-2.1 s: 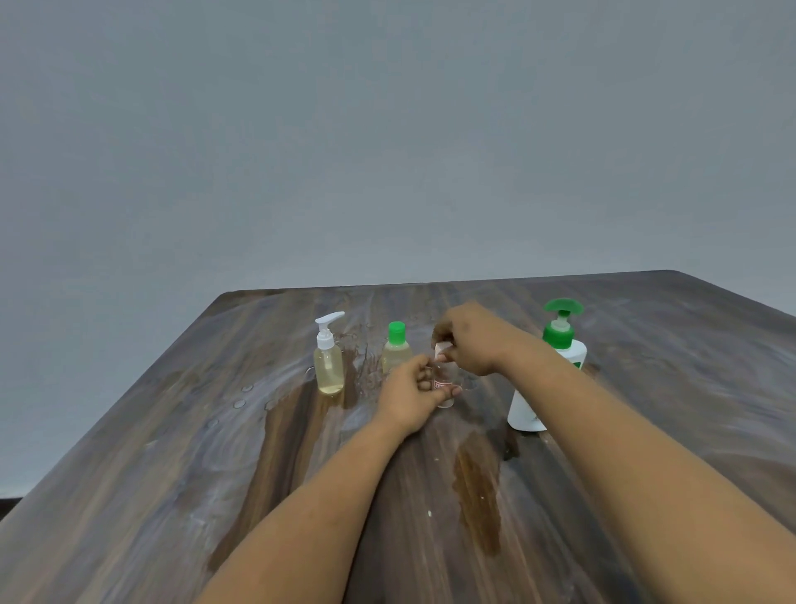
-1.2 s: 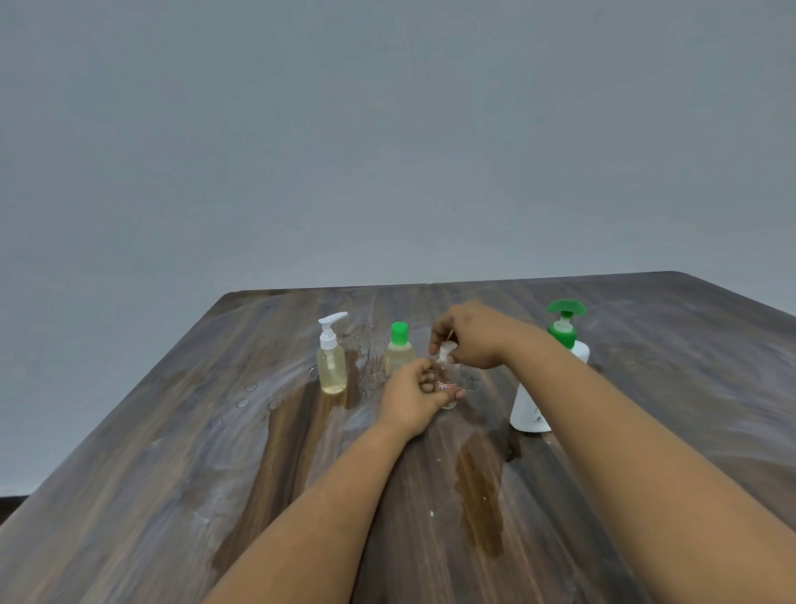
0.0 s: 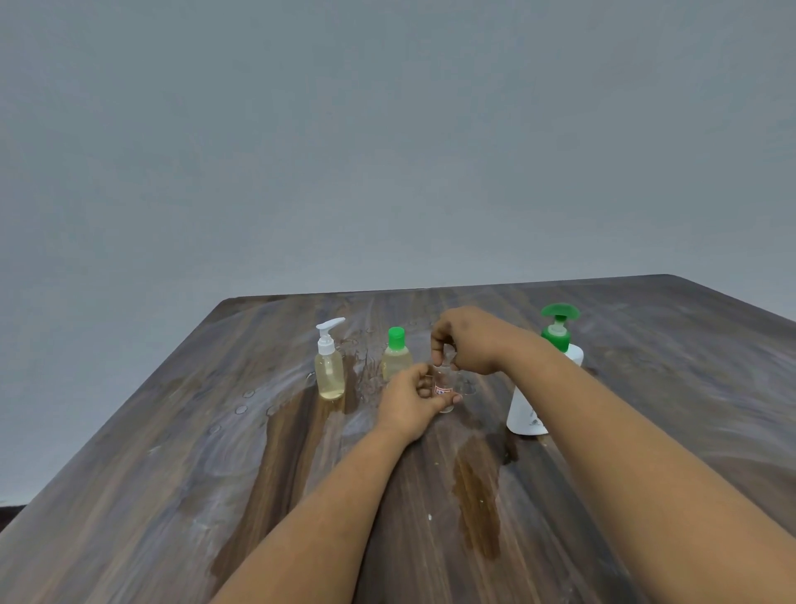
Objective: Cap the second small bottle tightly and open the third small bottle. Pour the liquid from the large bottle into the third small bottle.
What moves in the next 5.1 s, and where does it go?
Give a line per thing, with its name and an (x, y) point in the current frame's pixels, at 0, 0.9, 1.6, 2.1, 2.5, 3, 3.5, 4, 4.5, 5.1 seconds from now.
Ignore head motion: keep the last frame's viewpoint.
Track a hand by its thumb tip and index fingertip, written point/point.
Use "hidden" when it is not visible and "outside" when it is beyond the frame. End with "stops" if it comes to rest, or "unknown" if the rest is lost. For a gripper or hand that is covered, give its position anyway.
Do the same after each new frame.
small clear bottle: (444, 390) (444, 388) (440, 384) (437, 383) (480, 354) (522, 346) (527, 345) stops
large white Dettol bottle with green pump: (550, 380) (550, 380) (550, 380) (550, 380) (547, 385) (540, 386) (537, 389) stops
left hand: (459, 400)/(444, 380) (457, 401)/(449, 377) (449, 401)/(441, 387) (442, 403)/(435, 392) (477, 342)/(495, 347) (513, 325)/(543, 337) (518, 326)/(521, 348) stops
right hand: (462, 351)/(440, 364) (432, 356)/(430, 343) (466, 359)/(461, 362) (463, 353)/(456, 349) (577, 300)/(561, 288) (573, 325)/(552, 305) (576, 333)/(548, 315) (570, 338)/(549, 318) stops

